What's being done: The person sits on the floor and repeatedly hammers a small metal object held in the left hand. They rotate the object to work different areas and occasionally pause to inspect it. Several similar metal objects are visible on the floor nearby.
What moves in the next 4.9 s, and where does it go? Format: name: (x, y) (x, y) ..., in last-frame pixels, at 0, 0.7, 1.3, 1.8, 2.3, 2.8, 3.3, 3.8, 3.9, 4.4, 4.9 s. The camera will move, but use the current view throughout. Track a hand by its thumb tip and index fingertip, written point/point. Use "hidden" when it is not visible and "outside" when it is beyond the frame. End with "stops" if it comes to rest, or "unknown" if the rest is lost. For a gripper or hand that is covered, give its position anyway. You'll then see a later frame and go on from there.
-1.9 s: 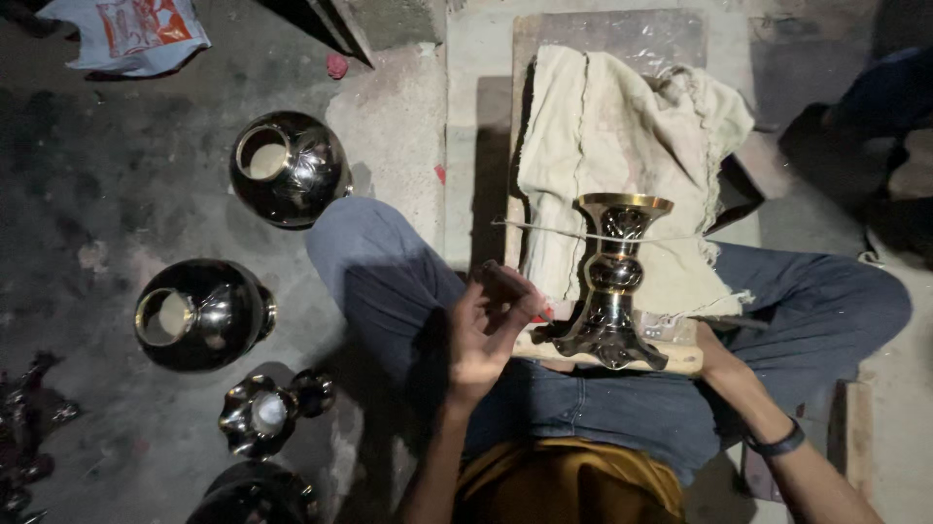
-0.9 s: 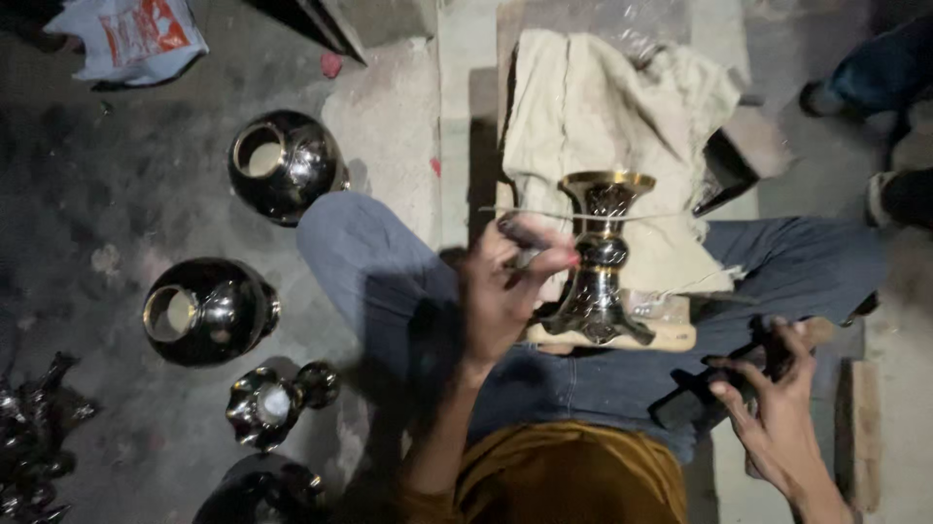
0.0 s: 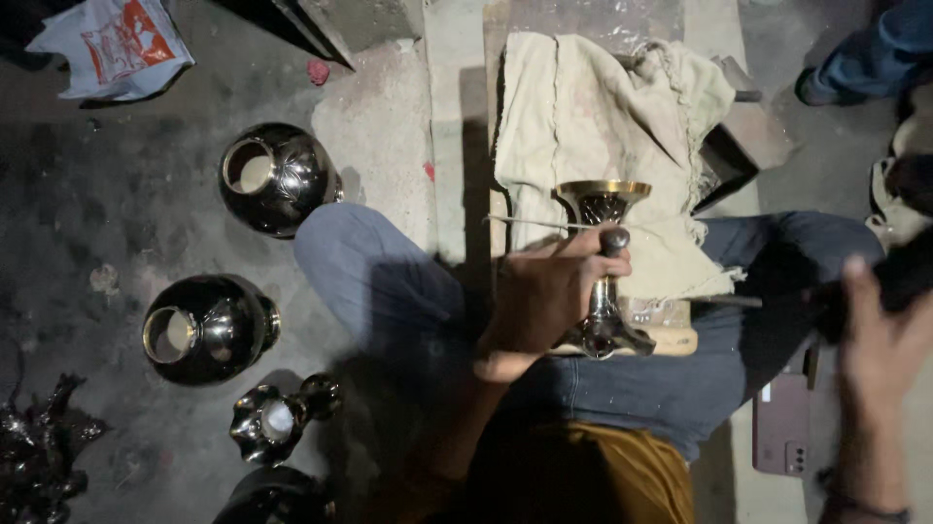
small metal chisel: (614, 246) (619, 244) (580, 239) (589, 254) (548, 244) (566, 250) (562, 255) (574, 262) (575, 261) (586, 249) (621, 248)
wooden mallet stick: (882, 288) (785, 152) (889, 273) (871, 172) (676, 178) (720, 120) (658, 180) (667, 157) (660, 141) (624, 174) (689, 159)
left hand: (604, 261)/(618, 265) (607, 271)/(624, 257) (599, 253)/(598, 240) (600, 262)/(601, 256) (563, 250)/(564, 240) (583, 252)/(588, 252) (581, 265)/(559, 241) (596, 273)/(588, 274) (597, 275)/(585, 275) (603, 270)/(586, 259) (620, 268)/(618, 250)
right hand: (850, 275)/(869, 253) (825, 235)/(791, 153) (854, 257)/(899, 246) (785, 219)/(774, 143) (785, 205)/(715, 121) (753, 171)/(732, 62) (788, 190)/(699, 125) (758, 173)/(709, 103) (765, 168)/(711, 85) (736, 182)/(647, 125) (726, 201)/(686, 120)

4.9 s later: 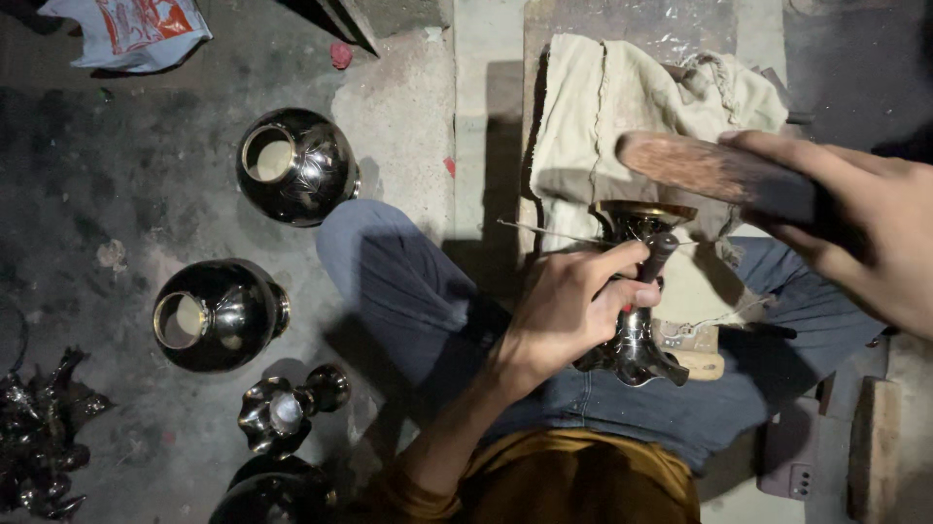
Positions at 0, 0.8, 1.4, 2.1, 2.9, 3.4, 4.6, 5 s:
small metal chisel: (652, 265) (656, 275) (609, 280) (599, 279) (631, 277) (622, 282) (508, 275) (494, 282)
wooden mallet stick: (729, 178) (825, 143) (631, 207) (646, 206) (691, 191) (646, 235) (727, 106) (699, 101)
left hand: (649, 286)/(647, 267) (651, 301)/(639, 280) (624, 295)/(618, 290) (618, 291)/(615, 291) (630, 307)/(620, 298) (629, 300)/(627, 298) (527, 284)/(524, 272) (513, 293)/(507, 277)
right hand: (764, 225)/(732, 138) (783, 244)/(728, 167) (742, 215)/(663, 164) (757, 213)/(689, 160) (760, 233)/(711, 145) (766, 262)/(689, 201) (678, 186)/(693, 120) (669, 172)/(695, 121)

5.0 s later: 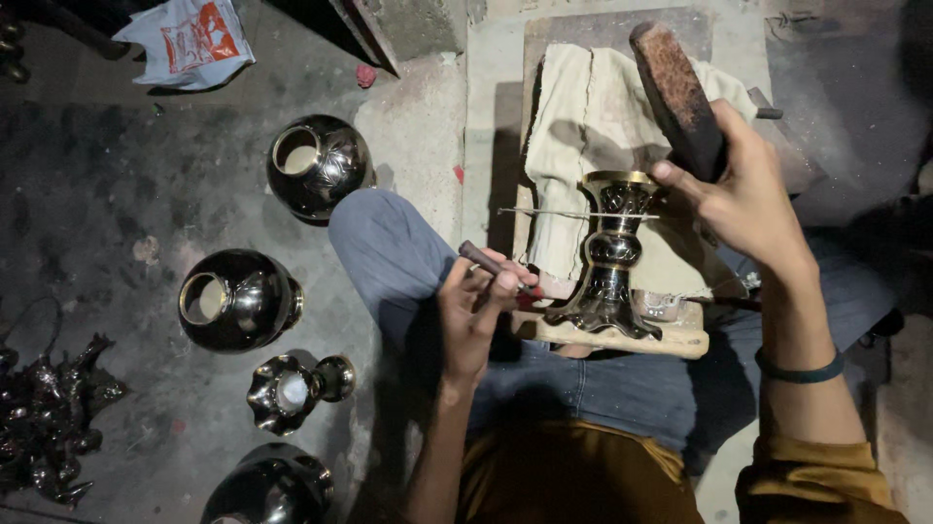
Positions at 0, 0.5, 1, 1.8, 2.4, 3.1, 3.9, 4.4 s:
small metal chisel: (493, 266) (527, 250) (654, 268) (626, 266) (597, 261) (649, 283) (624, 245) (634, 260)
wooden mallet stick: (679, 102) (715, 98) (825, 146) (696, 220) (684, 133) (718, 259) (648, 126) (782, 114)
left hand: (509, 276)/(505, 264) (554, 265)/(552, 248) (648, 286)/(667, 237) (627, 280)/(630, 251) (606, 282)/(602, 247) (640, 287)/(665, 253) (619, 273)/(634, 243) (631, 277)/(640, 229)
right hand: (655, 167)/(677, 120) (688, 176)/(708, 128) (757, 220)/(810, 176) (763, 247)/(714, 177) (763, 217)/(691, 140) (755, 310)/(746, 220) (647, 195)/(666, 139) (739, 186)/(768, 131)

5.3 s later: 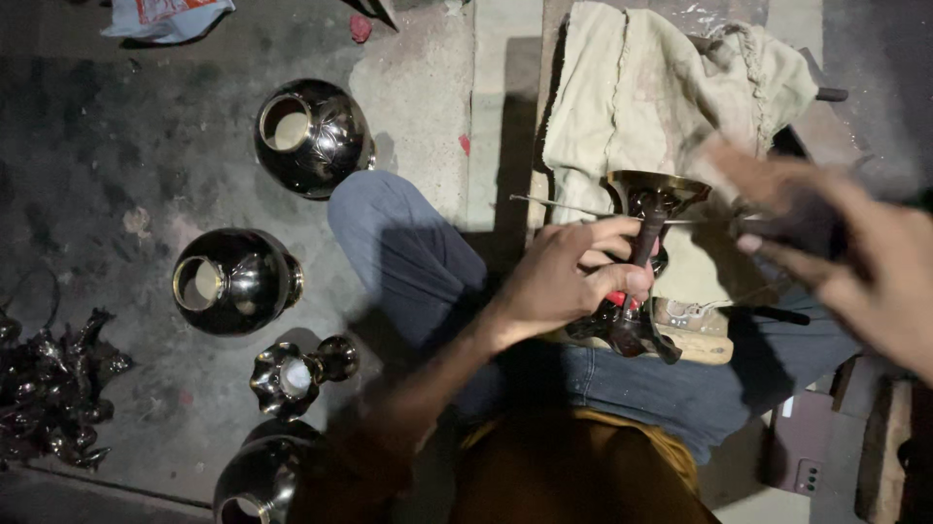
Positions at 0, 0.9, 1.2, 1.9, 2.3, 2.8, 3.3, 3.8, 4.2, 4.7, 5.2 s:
small metal chisel: (643, 253) (643, 254) (650, 252) (645, 255) (677, 260) (687, 261) (638, 256) (635, 255) (645, 255) (624, 240) (527, 318)
wooden mallet stick: (780, 196) (705, 182) (810, 105) (705, 218) (779, 183) (883, 139) (720, 197) (755, 159) (761, 174) (795, 186) (706, 81)
left hand: (643, 278)/(653, 236) (642, 275)/(644, 229) (647, 273)/(653, 231) (647, 281)/(650, 243) (670, 287)/(690, 242) (677, 289)/(699, 250) (642, 274)/(637, 234) (643, 274)/(636, 242) (658, 280)/(643, 244) (636, 253)/(640, 229) (530, 342)/(526, 306)
right hand: (774, 260)/(781, 199) (764, 233)/(719, 166) (760, 190)/(794, 90) (808, 275)/(743, 189) (762, 263)/(767, 189) (766, 240)/(815, 178) (774, 229)/(714, 146) (766, 215)/(736, 122) (761, 215)/(759, 139) (752, 234)/(808, 172) (678, 166)/(712, 84)

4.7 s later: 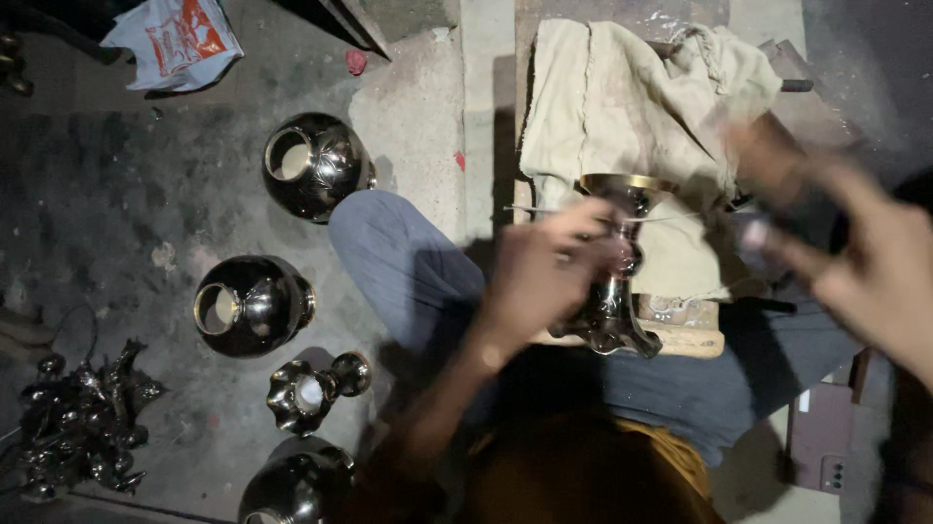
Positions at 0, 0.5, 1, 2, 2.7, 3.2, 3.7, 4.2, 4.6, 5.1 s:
small metal chisel: (609, 240) (524, 323) (539, 329) (514, 262) (519, 296) (523, 319) (535, 321) (533, 322) (536, 321) (520, 332)
wooden mallet stick: (780, 175) (677, 82) (649, 112) (889, 221) hidden hidden hidden hidden hidden hidden
black and brass fluted vase neck: (615, 262) (615, 260) (617, 258) (623, 260) (623, 260) (619, 256) (625, 241) stops
thin metal scribing tool: hidden hidden hidden hidden (670, 240) (620, 250) (612, 243) (605, 251) (605, 250) (611, 257)
left hand: (622, 251)/(625, 229) (528, 346)/(524, 311) (545, 351)/(537, 313) (528, 279)/(527, 259) (621, 249)/(647, 210) (548, 303)/(549, 281) (563, 309)/(560, 283) (559, 309)/(559, 286) (560, 313)/(556, 289) (548, 308)/(546, 289)
right hand: (741, 225)/(793, 161) (660, 164)/(684, 84) (653, 173)/(674, 116) (827, 261)/(910, 246) (671, 266)/(673, 227) (634, 269)/(630, 196) (627, 258)/(611, 207) (620, 267)/(619, 211) (624, 269)/(618, 213) (644, 256)/(638, 205)

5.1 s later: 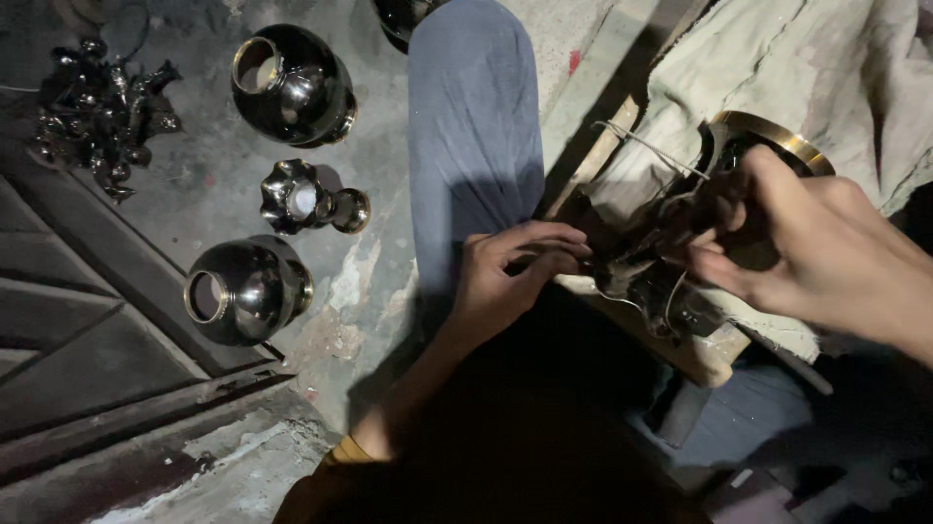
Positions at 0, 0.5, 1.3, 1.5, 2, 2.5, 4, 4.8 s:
small metal chisel: (528, 261) (513, 264) (501, 266) (498, 265) (493, 266) (516, 232) (813, 250) (787, 226)
black and brass fluted vase neck: (691, 226) (677, 223) (668, 221) (667, 220) (667, 220) (700, 238) stops
thin metal scribing tool: (663, 245) (662, 251) (654, 270) (656, 273) (658, 269) hidden hidden hidden
left hand: (569, 254)/(579, 235) (542, 252)/(562, 235) (524, 250)/(543, 239) (522, 250)/(539, 239) (522, 251)/(535, 239) (552, 232)/(580, 180) (749, 234)/(820, 218) (794, 252)/(825, 204)
right hand: (697, 262)/(731, 206) (688, 294)/(710, 219) (680, 292)/(658, 261) (680, 296)/(651, 273) (700, 276)/(640, 271) (762, 345)/(732, 272) (894, 428)/(861, 420) (863, 450)/(852, 454)

